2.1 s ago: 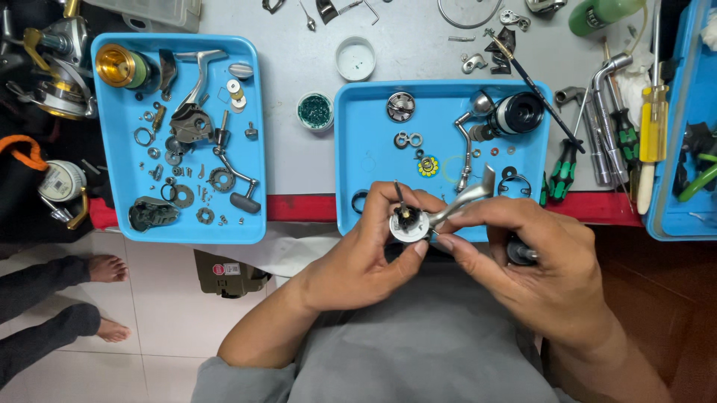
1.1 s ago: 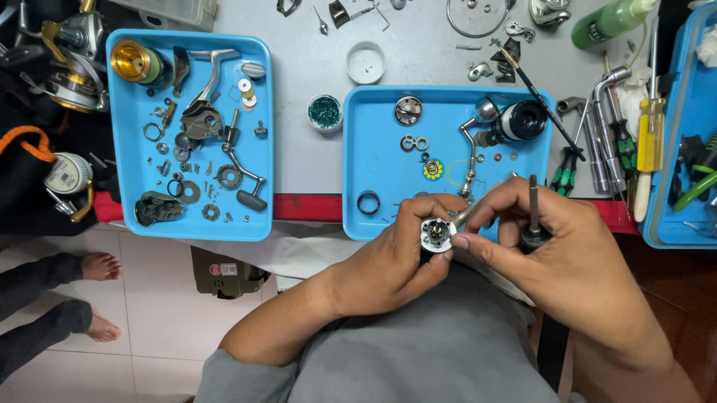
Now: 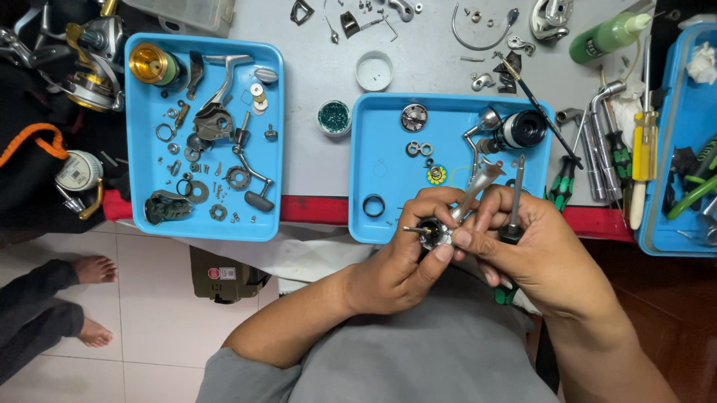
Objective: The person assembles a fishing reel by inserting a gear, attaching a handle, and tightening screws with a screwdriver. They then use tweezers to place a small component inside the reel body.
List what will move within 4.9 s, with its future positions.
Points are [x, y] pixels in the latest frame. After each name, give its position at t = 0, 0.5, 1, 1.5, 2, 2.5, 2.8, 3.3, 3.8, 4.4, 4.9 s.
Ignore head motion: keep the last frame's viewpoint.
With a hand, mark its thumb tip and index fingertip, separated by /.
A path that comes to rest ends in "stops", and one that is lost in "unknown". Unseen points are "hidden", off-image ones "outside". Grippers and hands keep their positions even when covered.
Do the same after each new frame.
silver fishing reel body: [441, 233] [413, 213] [421, 206] [433, 209] [431, 211] [430, 208] [433, 209] [437, 202] [439, 205] [441, 206] [432, 202]
green and black screwdriver: [511, 235] [574, 224] [548, 253] [543, 260] [539, 260] [541, 259] [542, 261] [533, 263] [528, 258] [512, 262] [512, 266]
left hand: [444, 247]/[451, 222] [414, 225]/[416, 210] [425, 217]/[421, 204] [441, 221]/[435, 203] [441, 224]/[434, 206] [442, 225]/[436, 208] [447, 224]/[441, 208] [453, 227]/[440, 166] [454, 225]/[458, 170] [456, 225]/[462, 172] [449, 222]/[455, 169]
right hand: [457, 233]/[483, 232] [581, 192]/[570, 169] [538, 272]/[549, 234] [529, 271]/[543, 240] [524, 272]/[539, 240] [530, 272]/[541, 241] [532, 272]/[541, 247] [516, 277]/[533, 242] [506, 270]/[519, 244] [506, 260]/[488, 255] [508, 259]/[486, 265]

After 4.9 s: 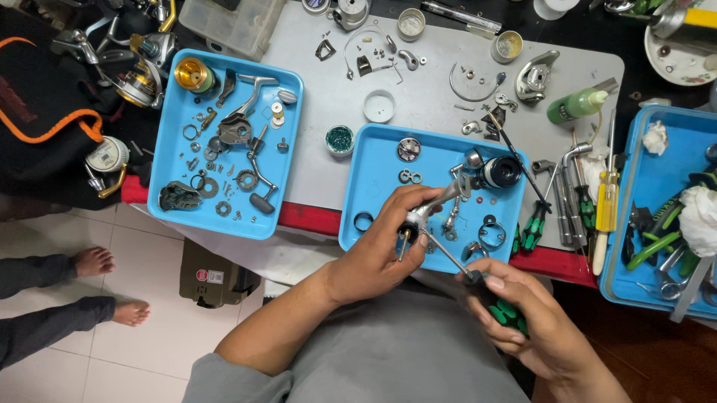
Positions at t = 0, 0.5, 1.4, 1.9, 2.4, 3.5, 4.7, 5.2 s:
green and black screwdriver: [484, 291] [480, 289] [477, 287] [476, 285] [479, 284] [475, 285] stops
left hand: [428, 238]/[438, 193] [424, 236]/[435, 191] [423, 233]/[434, 189] [421, 233]/[431, 188] [420, 234]/[430, 189] [421, 236]/[432, 192] [422, 236]/[432, 193] [415, 231]/[425, 188]
right hand: [481, 284]/[461, 288] [482, 284]/[474, 277] [476, 285]/[463, 283] [472, 287]/[466, 274] [469, 292]/[481, 273] [465, 290]/[473, 275] [478, 274]/[472, 282] [451, 289]/[462, 267]

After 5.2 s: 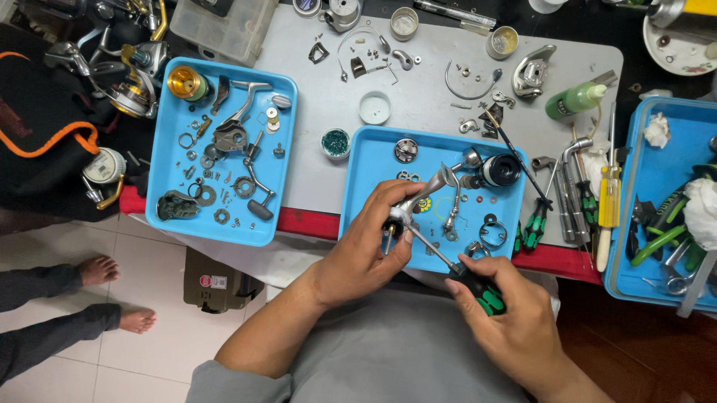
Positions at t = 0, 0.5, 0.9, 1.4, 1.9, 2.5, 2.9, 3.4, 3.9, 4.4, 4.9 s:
silver fishing reel body: [401, 214] [400, 212] [347, 186] [345, 195] [345, 196] [403, 215] [427, 218] [430, 223] [426, 222] [419, 245] [401, 213]
green and black screwdriver: [470, 282] [469, 280] [483, 239] [432, 202] [423, 201] [490, 249] [502, 252] [496, 251] [482, 258] [518, 246] [485, 265]
tiny metal screw: hidden hidden hidden hidden hidden [432, 249] [444, 239] [443, 236] hidden hidden hidden
left hand: [413, 231]/[422, 187] [411, 229]/[419, 184] [347, 192]/[353, 158] [336, 201]/[348, 166] [328, 202]/[350, 163] [398, 214]/[422, 179] [420, 215]/[444, 185] [427, 230]/[444, 186] [423, 217]/[440, 182] [425, 223]/[437, 208] [424, 218]/[430, 168]
right hand: [452, 289]/[462, 266] [451, 289]/[463, 260] [457, 235]/[451, 229] [418, 202]/[421, 197] [416, 206]/[425, 204] [440, 254]/[442, 249] [453, 245]/[454, 243] [447, 243]/[454, 240] [437, 247]/[443, 245] [486, 223]/[469, 215] [462, 249]/[456, 227]

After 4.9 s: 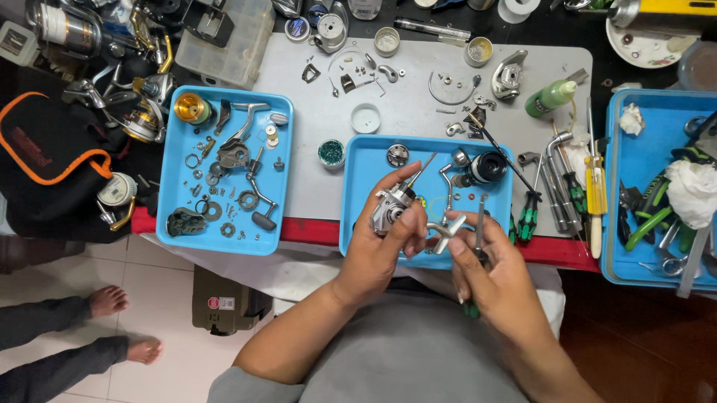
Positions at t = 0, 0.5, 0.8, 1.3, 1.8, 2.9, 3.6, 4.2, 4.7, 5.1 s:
silver fishing reel body: [394, 213] [411, 215] [416, 221] [422, 225] [428, 229] [437, 239] [422, 239] stops
green and black screwdriver: [478, 257] [509, 301] [504, 298] [502, 290] [504, 289] [492, 312] [475, 314] stops
left hand: [413, 212]/[417, 168] [438, 215]/[437, 197] [444, 221]/[443, 203] [449, 226]/[448, 208] [456, 229]/[453, 215] [463, 239]/[459, 220] [446, 238]/[442, 221] [448, 238]/[445, 223] [445, 233]/[442, 217] [447, 233]/[444, 216]
right hand: [455, 244]/[448, 224] [505, 319]/[513, 282] [496, 309]/[505, 293] [495, 304]/[501, 287] [501, 300]/[506, 288] [488, 297]/[471, 308] [471, 318]/[479, 297] [468, 319]/[471, 298] stops

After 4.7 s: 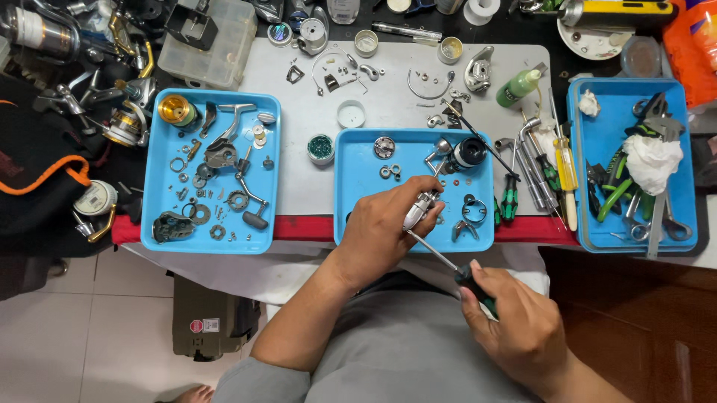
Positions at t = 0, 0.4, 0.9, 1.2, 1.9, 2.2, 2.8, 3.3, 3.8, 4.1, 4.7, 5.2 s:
silver fishing reel body: [419, 210] [419, 210] [408, 201] [412, 201] [423, 184] [423, 182] [423, 194] [417, 194] [400, 184] [375, 169] [363, 161] [362, 158]
green and black screwdriver: [472, 284] [476, 283] [490, 276] [510, 219] [552, 185] [576, 199] [546, 192] [544, 187] [543, 175] [536, 172] [506, 167] [506, 167]
left hand: [440, 207]/[436, 191] [441, 207]/[438, 190] [432, 203]/[432, 184] [399, 181]/[436, 158] [415, 189]/[432, 172] [417, 190]/[424, 167] [408, 186]/[419, 172] [403, 181]/[417, 173] [388, 172]/[402, 161] [360, 159]/[379, 147] [350, 152]/[368, 138] [360, 165]/[365, 145]
right hand: [463, 289]/[473, 272] [463, 291]/[472, 270] [475, 291]/[478, 256] [480, 224]/[488, 211] [539, 190]/[523, 176] [579, 198]/[560, 172] [537, 197]/[544, 180] [538, 197]/[546, 178] [541, 178]/[553, 164] [535, 177]/[547, 162] [402, 225]/[401, 217] [451, 213]/[449, 202]

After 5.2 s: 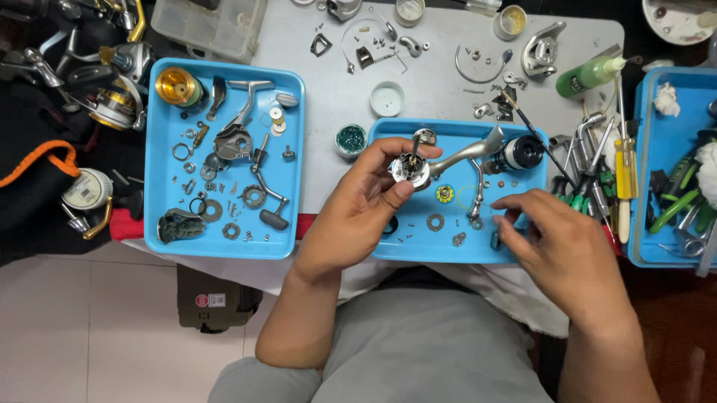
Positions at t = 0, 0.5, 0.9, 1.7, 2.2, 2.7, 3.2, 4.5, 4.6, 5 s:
silver fishing reel body: [413, 170] [428, 174] [418, 173] [410, 167] [408, 165] [407, 165] [415, 170] [442, 196] [438, 199] [434, 217]
small silver ball bearing: hidden hidden hidden hidden hidden hidden hidden [509, 219] [510, 216] [483, 222]
left hand: [411, 179]/[417, 153] [428, 187]/[434, 160] [420, 184]/[429, 162] [413, 178]/[421, 157] [411, 179]/[418, 154] [411, 180]/[418, 154] [418, 183]/[429, 163] [445, 211]/[457, 186] [442, 207]/[455, 186] [470, 213]/[466, 218]
right hand: [497, 225]/[495, 211] [501, 220]/[501, 205] [450, 189]/[455, 173] [439, 179]/[441, 160] [430, 181]/[436, 170] [435, 183]/[441, 163] [445, 186]/[448, 168] [499, 221]/[518, 213] [500, 215]/[517, 210] [475, 225]/[489, 218]

